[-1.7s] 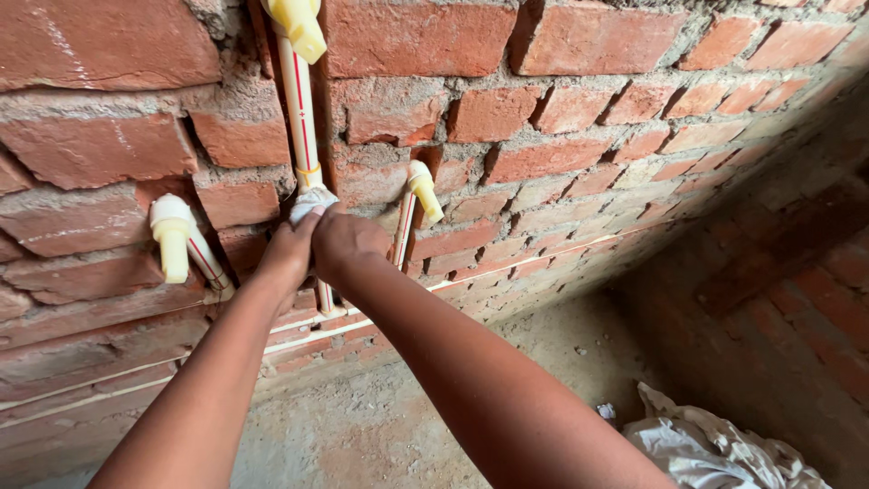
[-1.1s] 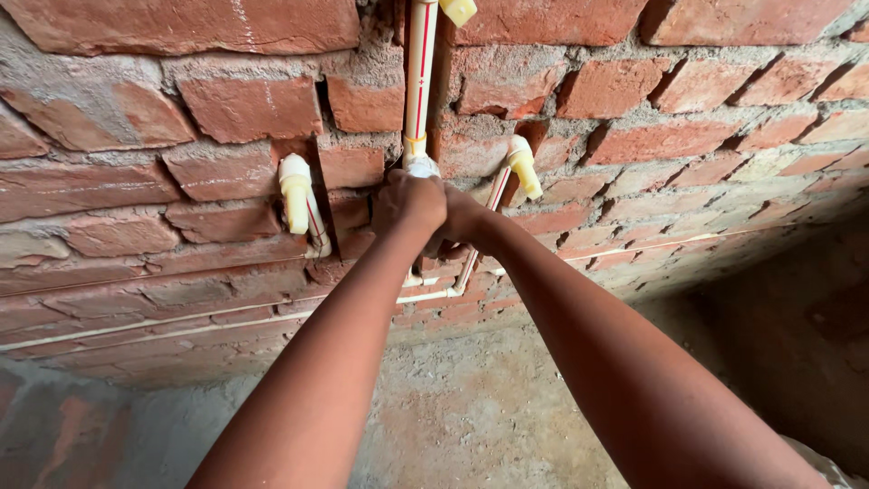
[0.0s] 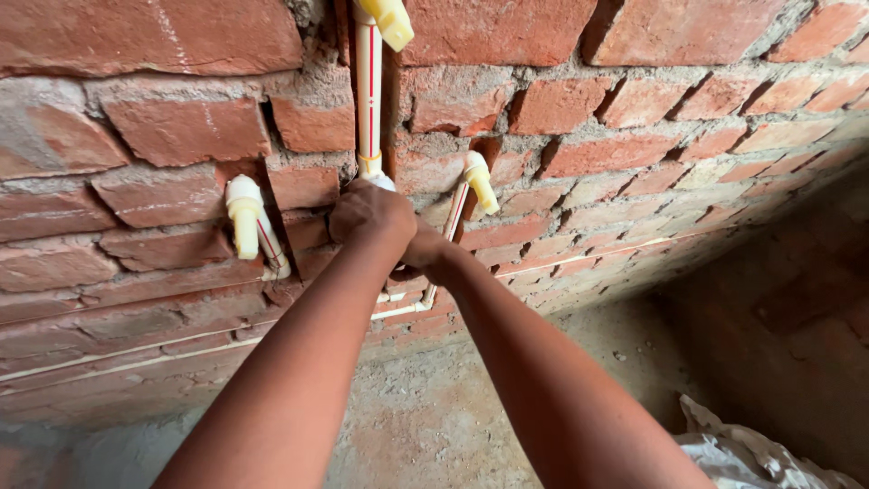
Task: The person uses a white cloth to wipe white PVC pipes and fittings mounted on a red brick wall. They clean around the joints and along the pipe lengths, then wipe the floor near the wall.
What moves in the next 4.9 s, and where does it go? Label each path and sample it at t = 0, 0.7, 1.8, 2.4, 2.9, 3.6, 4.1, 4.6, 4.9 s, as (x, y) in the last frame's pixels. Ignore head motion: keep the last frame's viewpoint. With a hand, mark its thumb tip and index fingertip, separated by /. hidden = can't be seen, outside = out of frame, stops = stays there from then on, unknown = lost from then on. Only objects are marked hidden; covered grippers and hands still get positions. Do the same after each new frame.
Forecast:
left hand: (384, 191)/(354, 198) (390, 196)/(363, 209) (384, 197)/(369, 210) (394, 191)/(366, 205) (383, 190)/(379, 205) (387, 187)/(381, 204) (379, 187)/(384, 218) stops
right hand: (371, 239)/(378, 237) (379, 258)/(382, 234) (377, 252)/(386, 232) (389, 247)/(409, 224) (387, 221)/(398, 218) (394, 214)/(408, 218) (385, 198)/(390, 226) (373, 222)/(392, 220) (372, 226)/(392, 217)

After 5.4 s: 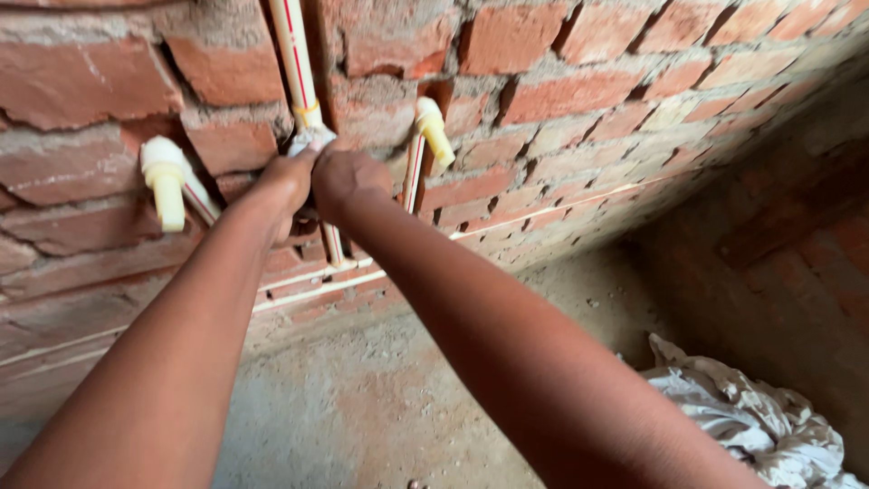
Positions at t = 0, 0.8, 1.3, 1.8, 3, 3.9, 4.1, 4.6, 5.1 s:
white wiping cloth: (311, 141) (308, 127) (321, 126) (318, 131) (322, 137) (327, 136) (317, 134) (325, 133) (318, 139)
left hand: (316, 142)/(328, 173) (315, 126)/(316, 148) (335, 133)/(306, 142) (326, 132)/(324, 148) (349, 141)/(317, 155) (351, 148)/(299, 153) (336, 141)/(331, 160) (343, 142)/(301, 155) (333, 141)/(342, 163)
right hand: (322, 163)/(338, 178) (329, 154)/(341, 156) (319, 188)/(331, 160) (331, 188)/(344, 167) (322, 196)/(338, 178) (321, 193)/(325, 190) (333, 186)/(349, 167) (324, 195)/(327, 195) (334, 177)/(353, 173)

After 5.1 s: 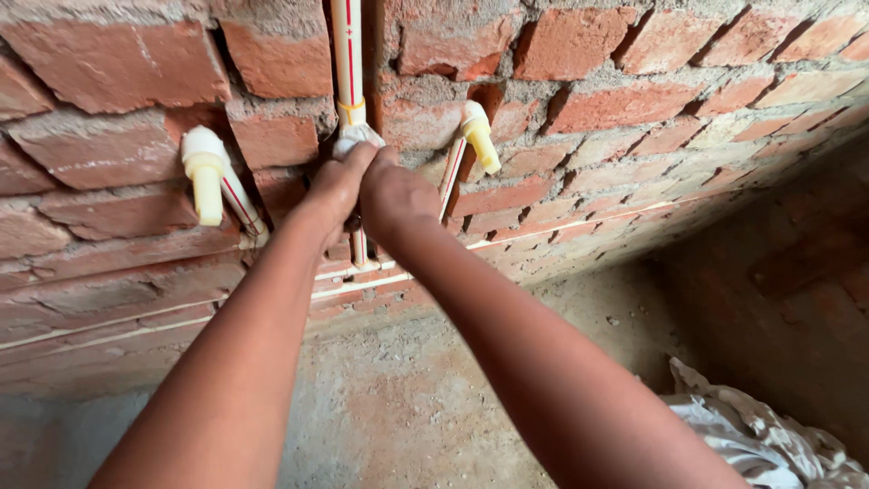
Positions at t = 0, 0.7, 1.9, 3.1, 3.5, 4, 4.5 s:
white wiping cloth: (356, 140) (363, 139) (353, 154) (348, 144) (375, 143) (359, 138) (362, 148)
left hand: (372, 144)/(376, 166) (386, 155)/(348, 164) (375, 154)/(380, 178) (376, 151)/(359, 168) (401, 155)/(378, 170) (385, 139)/(390, 162) (393, 152)/(385, 171)
right hand: (369, 180)/(388, 177) (362, 204)/(362, 200) (369, 208)/(393, 190) (347, 210)/(355, 191) (372, 205)/(380, 204) (370, 202)/(390, 190) (373, 203)/(380, 209)

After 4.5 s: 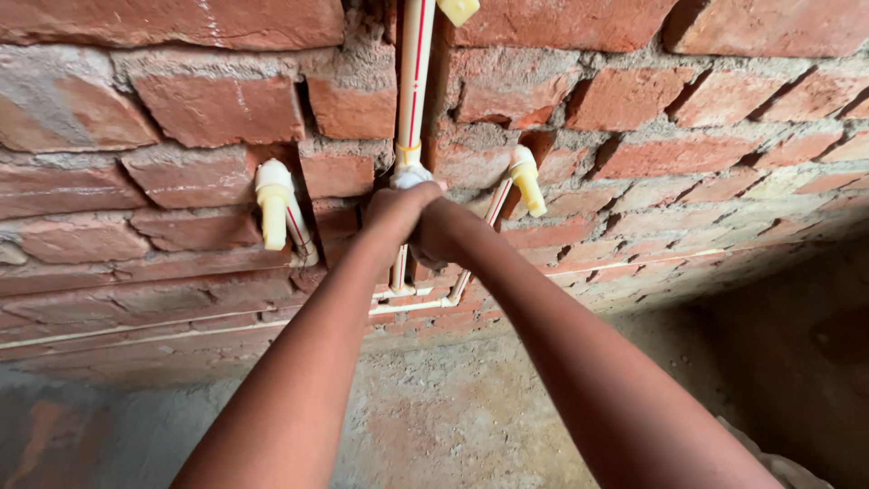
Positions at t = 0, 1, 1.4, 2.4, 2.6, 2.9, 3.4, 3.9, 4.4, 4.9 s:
left hand: (440, 185)/(430, 199) (434, 181)/(435, 198) (437, 183)/(420, 204) (441, 184)/(404, 207) (443, 181)/(423, 204) (424, 180)/(425, 208) (437, 188)/(408, 211) (436, 185)/(429, 205) (443, 191)/(426, 213) (431, 183)/(412, 209)
right hand: (416, 230)/(422, 235) (426, 244)/(436, 226) (412, 237)/(417, 240) (410, 237)/(419, 244) (411, 244)/(416, 246) (417, 245)/(436, 228) (407, 245)/(420, 254) (427, 254)/(437, 238) (410, 252)/(419, 250) (421, 255)/(425, 255)

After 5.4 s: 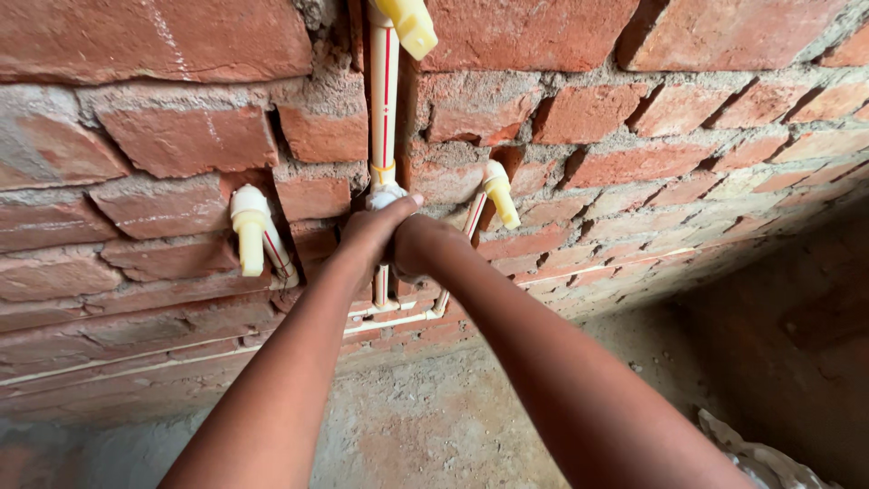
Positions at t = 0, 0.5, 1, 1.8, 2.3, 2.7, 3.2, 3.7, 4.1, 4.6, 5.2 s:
white wiping cloth: (386, 198) (386, 202) (377, 204) (386, 196) (377, 193) (383, 196) (374, 192) (376, 194) (385, 179) (368, 169) (388, 157)
left hand: (416, 203)/(408, 216) (409, 214)/(387, 227) (407, 203)/(406, 220) (412, 203)/(395, 222) (404, 192)/(401, 212) (411, 202)/(387, 220) (404, 197)/(407, 207) (409, 193)/(408, 204) (392, 166)/(397, 204) (388, 156)/(377, 190) (372, 149)/(383, 179)
right hand: (395, 264)/(403, 260) (382, 272)/(386, 268) (386, 268)/(403, 252) (390, 264)/(395, 258) (399, 253)/(418, 229) (392, 268)/(395, 263) (392, 254)/(414, 225) (382, 234)/(407, 224) (386, 181)/(392, 206) (398, 175)/(393, 200) (392, 164)/(408, 183)

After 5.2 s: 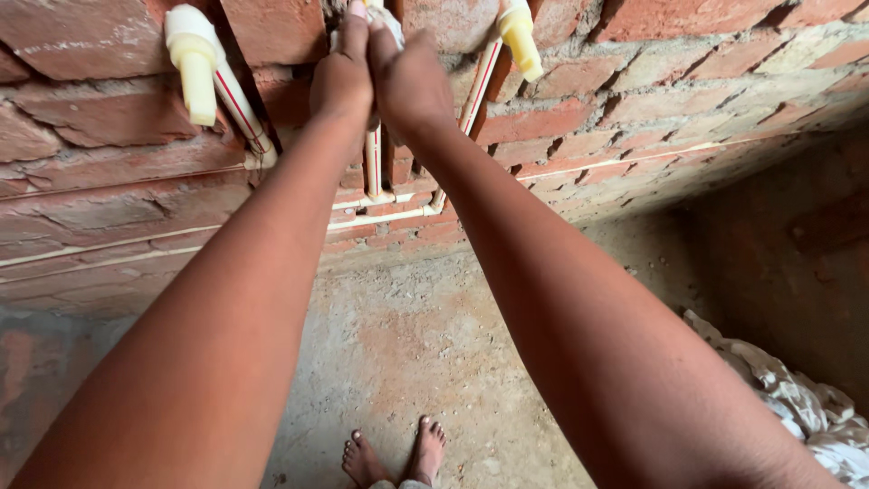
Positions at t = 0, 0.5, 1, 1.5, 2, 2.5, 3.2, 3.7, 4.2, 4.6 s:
white wiping cloth: (377, 23) (360, 40) (361, 44) (361, 41) (371, 41) (370, 46) (376, 49) (368, 45) (364, 54) (371, 43)
left hand: (357, 10)/(373, 59) (386, 26)/(381, 69) (372, 35)/(372, 98) (348, 42)/(386, 69) (392, 33)/(381, 94) (371, 34)/(375, 91) (357, 59)/(389, 99) (374, 40)/(381, 94) (366, 42)/(372, 89) (382, 40)/(374, 97)
right hand: (382, 26)/(402, 60) (405, 44)/(408, 74) (400, 51)/(388, 86) (385, 36)/(396, 87) (413, 50)/(397, 87) (399, 51)/(404, 80) (379, 36)/(401, 67) (403, 44)/(388, 88) (396, 39)/(387, 85) (413, 41)/(390, 89)

